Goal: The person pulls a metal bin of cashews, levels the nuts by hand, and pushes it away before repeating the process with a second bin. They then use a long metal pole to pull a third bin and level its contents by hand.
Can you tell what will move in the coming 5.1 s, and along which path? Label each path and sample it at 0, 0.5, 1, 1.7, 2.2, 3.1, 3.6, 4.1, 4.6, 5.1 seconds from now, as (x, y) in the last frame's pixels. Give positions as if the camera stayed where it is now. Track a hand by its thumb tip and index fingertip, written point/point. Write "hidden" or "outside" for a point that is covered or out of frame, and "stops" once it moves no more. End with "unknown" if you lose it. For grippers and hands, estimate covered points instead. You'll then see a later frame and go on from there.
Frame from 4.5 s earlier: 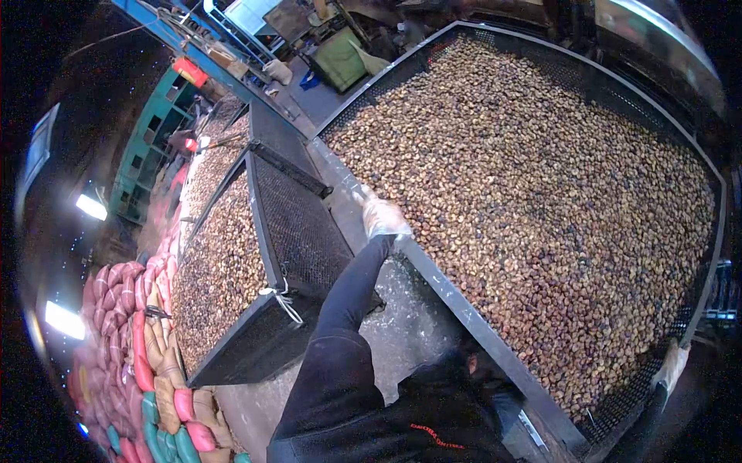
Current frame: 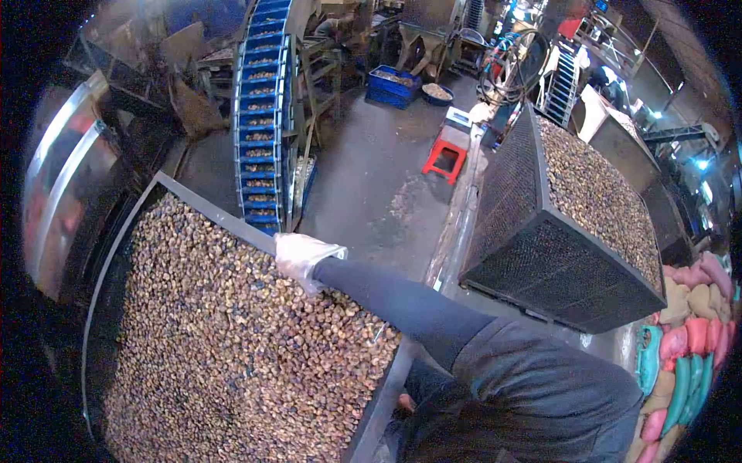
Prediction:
metal mesh bin of cashews: hidden hidden hidden outside (285, 458) (283, 457) (233, 423) (222, 415) (226, 431) (270, 433)

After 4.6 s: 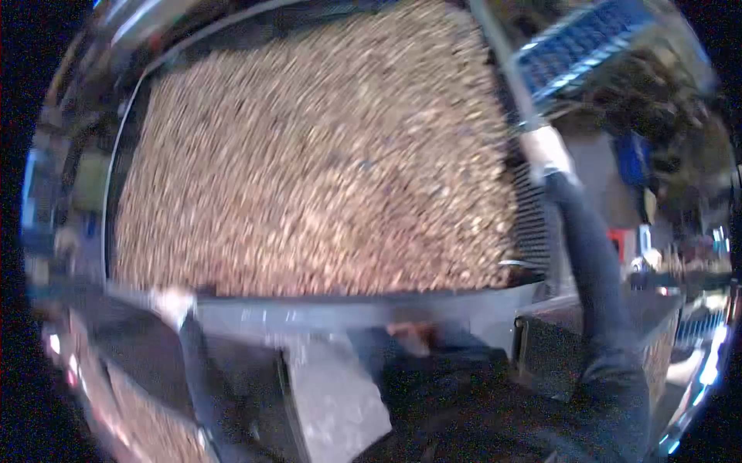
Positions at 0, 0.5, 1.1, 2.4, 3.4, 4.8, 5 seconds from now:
metal mesh bin of cashews: (313, 162) (334, 210) (329, 207) (333, 204) (331, 207) (282, 191) (279, 183)
left hand: (178, 290)/(169, 287) (190, 289)/(183, 294) stops
right hand: (531, 153)/(532, 143) (528, 122)/(533, 128) (529, 122)/(532, 129) (528, 121)/(538, 130) (531, 121)/(536, 131) (529, 130)/(535, 132) (525, 129)/(527, 132)

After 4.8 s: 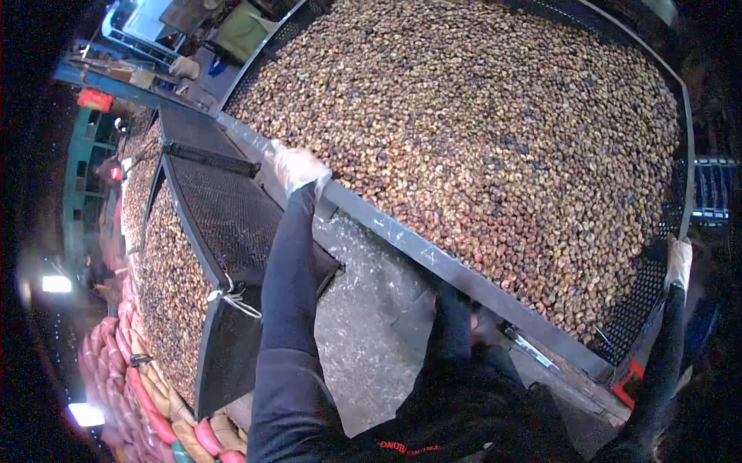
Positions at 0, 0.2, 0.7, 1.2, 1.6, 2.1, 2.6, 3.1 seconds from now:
metal mesh bin of cashews: (481, 139) (484, 130) (475, 127) (476, 123) (544, 141) (569, 152) stops
left hand: (314, 171)/(306, 168) (315, 170)/(305, 168) (317, 168)/(305, 168) (315, 170)/(301, 166) (295, 160)/(291, 158) (285, 147)/(279, 150) stops
right hand: (673, 237)/(675, 242) (672, 234)/(671, 238) (673, 236)/(672, 236) (671, 236)/(672, 235) (664, 248)/(667, 249) (665, 259)/(668, 254) stops

